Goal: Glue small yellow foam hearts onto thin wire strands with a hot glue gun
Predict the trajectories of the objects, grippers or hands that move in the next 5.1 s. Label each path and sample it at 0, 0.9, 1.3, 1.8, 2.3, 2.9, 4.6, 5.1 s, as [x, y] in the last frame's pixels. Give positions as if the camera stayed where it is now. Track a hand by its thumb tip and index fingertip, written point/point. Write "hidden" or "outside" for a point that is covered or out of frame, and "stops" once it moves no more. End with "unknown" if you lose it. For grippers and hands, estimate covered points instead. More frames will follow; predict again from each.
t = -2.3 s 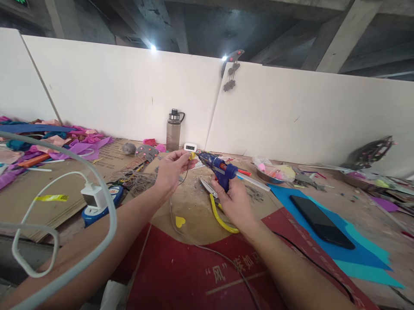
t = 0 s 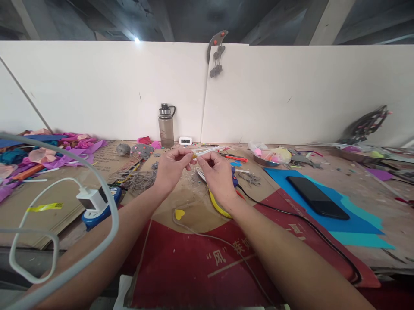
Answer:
blue hot glue gun: [234, 178] [234, 178] [234, 178] [234, 178] hidden hidden hidden [214, 145]
small yellow foam heart: [195, 159] [196, 157] [197, 156] [198, 162] [197, 159] [199, 160] [183, 146] [178, 143]
thin grey wire strand: [175, 220] [175, 220] [175, 220] [175, 220] [174, 220] [175, 220] [179, 197] [181, 198]
left hand: [194, 153]/[193, 156] [196, 154]/[195, 157] [195, 152]/[198, 153] [200, 157]/[199, 160] [198, 156]/[196, 159] [200, 157]/[199, 162] [181, 145]/[180, 147] [177, 142]/[177, 143]

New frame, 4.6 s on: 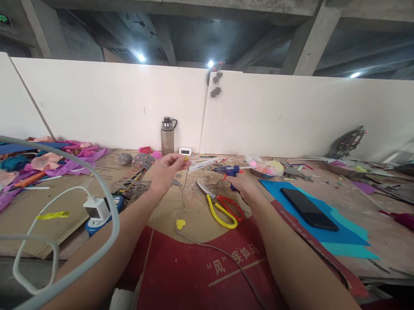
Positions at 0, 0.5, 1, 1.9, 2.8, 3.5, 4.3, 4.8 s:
blue hot glue gun: hidden [216, 159] [212, 160] [210, 161] [208, 162] [207, 163] [219, 165] [234, 179]

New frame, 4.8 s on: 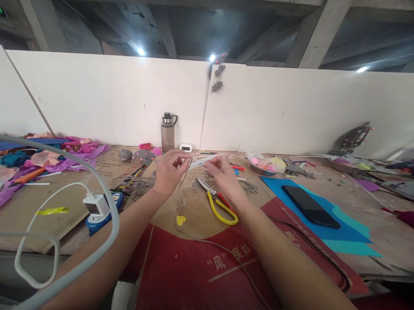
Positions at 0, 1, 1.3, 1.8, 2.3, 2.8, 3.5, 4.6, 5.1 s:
small yellow foam heart: [188, 154] [198, 163] [198, 163] [198, 164] [201, 165] [201, 168] [198, 173] stops
thin grey wire strand: [181, 205] [183, 226] [183, 226] [183, 227] [183, 228] [183, 227] [183, 229] [184, 230] [183, 232]
left hand: [189, 159]/[192, 158] [197, 160]/[196, 161] [197, 160]/[196, 162] [198, 161]/[196, 163] [199, 161]/[201, 161] [199, 161]/[198, 168] [200, 168]/[198, 173] [198, 169]/[195, 175] [199, 173]/[199, 173]
right hand: [209, 162]/[213, 163] [204, 162]/[203, 165] [204, 161]/[202, 164] [203, 162]/[202, 164] [206, 163]/[206, 165] [205, 168]/[205, 169] [201, 171]/[202, 172] stops

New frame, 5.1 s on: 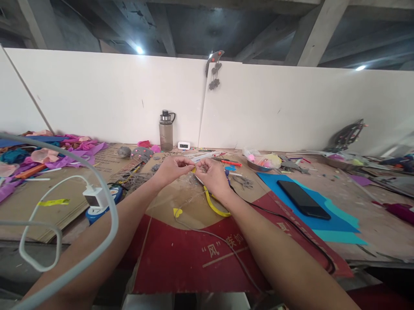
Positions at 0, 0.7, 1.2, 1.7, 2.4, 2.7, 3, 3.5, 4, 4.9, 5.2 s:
small yellow foam heart: [194, 170] hidden hidden hidden [194, 174] [194, 172] [194, 171] [191, 170] [191, 169] [179, 152] [156, 145]
thin grey wire strand: [179, 223] [179, 222] [179, 221] [179, 221] [178, 221] [178, 221] [178, 220] [178, 220] [179, 221] [185, 213] [153, 191]
left hand: [195, 167]/[195, 167] [193, 169]/[195, 171] [191, 173]/[194, 172] [194, 174]/[193, 174] [195, 174]/[192, 178] [195, 173]/[194, 174] [193, 171]/[195, 171] [191, 168]/[191, 169] [191, 167]/[191, 168] [178, 150]/[176, 151] [156, 144]/[153, 147]

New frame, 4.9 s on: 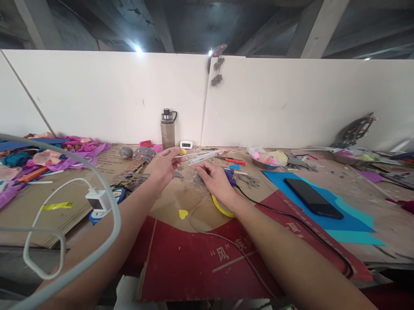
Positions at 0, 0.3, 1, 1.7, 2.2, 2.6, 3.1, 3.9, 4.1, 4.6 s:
blue hot glue gun: [230, 177] [230, 177] [220, 161] [212, 147] [205, 152] stops
small yellow foam heart: [183, 152] [159, 145] [180, 148] [180, 148] [182, 150] [183, 151] [184, 151] [183, 151] stops
thin grey wire strand: [191, 215] [157, 192] [170, 196] stops
left hand: [181, 150]/[180, 150] [159, 144]/[156, 147] [179, 146]/[178, 148] [176, 148]/[178, 149] [180, 147]/[179, 150] stops

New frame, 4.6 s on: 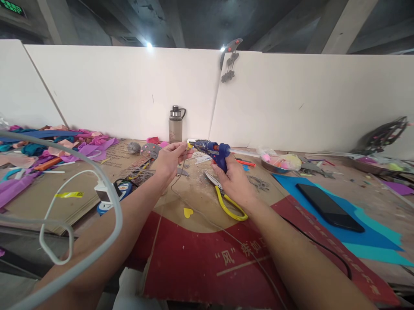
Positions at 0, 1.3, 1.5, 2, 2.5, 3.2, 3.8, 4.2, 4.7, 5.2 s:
blue hot glue gun: [214, 151] [215, 150] [226, 153] [244, 177] stops
small yellow foam heart: [190, 146] [188, 145] [192, 147] [198, 152] [204, 157] stops
thin grey wire strand: [176, 192] [176, 191] [176, 191] [181, 197] [204, 200] [209, 204] stops
left hand: [189, 143]/[187, 146] [187, 143]/[186, 146] [189, 145]/[189, 148] [197, 153]/[200, 154] [200, 156]/[201, 157] [203, 152]/[201, 155] stops
right hand: [214, 164]/[213, 156] [215, 163]/[214, 154] [222, 161]/[221, 161] [228, 159]/[228, 161] [203, 159]/[208, 157] [208, 157]/[210, 161] [209, 159]/[210, 162] [208, 159]/[208, 162] [209, 158]/[210, 162] [209, 157]/[209, 156]

